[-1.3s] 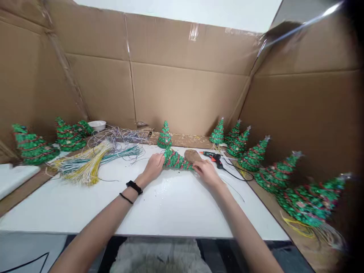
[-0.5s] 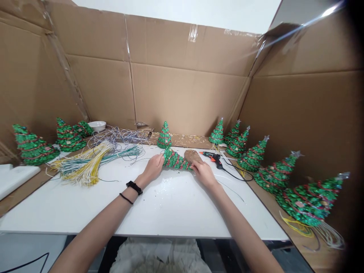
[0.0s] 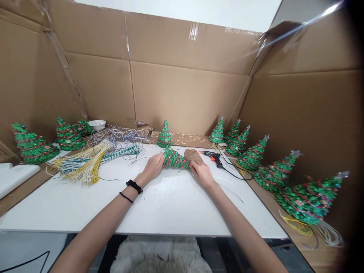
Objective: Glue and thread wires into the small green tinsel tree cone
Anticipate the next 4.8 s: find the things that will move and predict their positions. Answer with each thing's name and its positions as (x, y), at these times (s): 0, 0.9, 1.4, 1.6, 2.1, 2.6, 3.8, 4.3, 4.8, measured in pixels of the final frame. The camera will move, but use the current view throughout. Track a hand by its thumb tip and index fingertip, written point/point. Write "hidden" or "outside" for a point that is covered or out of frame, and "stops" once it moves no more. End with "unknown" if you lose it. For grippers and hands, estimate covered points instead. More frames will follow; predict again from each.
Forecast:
thin green wire: (231, 190) (196, 169) (197, 169) (225, 183) (210, 176) (197, 169) hidden hidden (198, 168)

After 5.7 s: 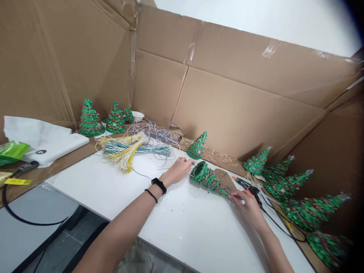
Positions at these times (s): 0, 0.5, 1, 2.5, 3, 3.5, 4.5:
thin green wire: (230, 195) (230, 195) hidden (186, 172) stops
left hand: (190, 164)/(194, 165) (191, 171)/(197, 168) (193, 167)/(194, 170) (182, 162)/(182, 170) (184, 159)/(181, 176) (181, 171)/(175, 177) (186, 170)/(180, 173)

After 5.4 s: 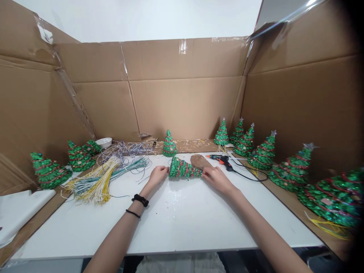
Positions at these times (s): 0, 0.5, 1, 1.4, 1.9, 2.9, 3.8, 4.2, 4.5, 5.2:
left hand: (169, 167)/(167, 174) (169, 167)/(164, 175) (169, 168)/(167, 176) (171, 169)/(166, 176) (168, 168)/(170, 170) (169, 167)/(168, 172) (169, 170)/(170, 174) (169, 169)/(172, 172) (170, 171)/(173, 173) (176, 171)/(176, 174)

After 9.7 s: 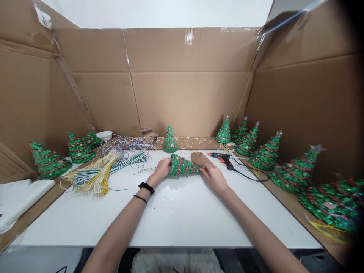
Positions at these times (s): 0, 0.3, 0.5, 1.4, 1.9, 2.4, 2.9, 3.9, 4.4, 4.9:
black and orange hot glue gun: (224, 158) (224, 158) (224, 158) (224, 158) (222, 156) (217, 151) (213, 156) (217, 153) (223, 156) (221, 159)
right hand: (202, 168)/(203, 172) (207, 166)/(209, 171) (202, 169)/(203, 173) (212, 161)/(211, 166) (219, 159)/(228, 157) (218, 156)/(220, 149) (215, 160)/(214, 152) (219, 156)/(220, 149) (220, 159)/(225, 160) (213, 160)/(212, 158)

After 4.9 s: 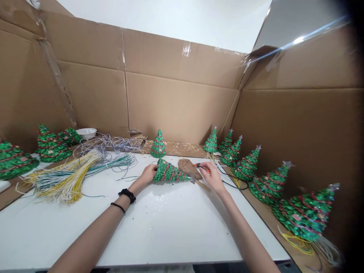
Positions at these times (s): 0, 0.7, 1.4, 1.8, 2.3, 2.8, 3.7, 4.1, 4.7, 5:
silver star topper: (193, 180) (193, 178) hidden hidden hidden (188, 179) (186, 184) (186, 184) hidden hidden
right hand: (199, 168)/(199, 166) (191, 175)/(191, 178) (189, 173)/(190, 177) (188, 173)/(189, 177) (187, 176)/(189, 178) (186, 178)/(182, 174) (184, 185)/(181, 180) stops

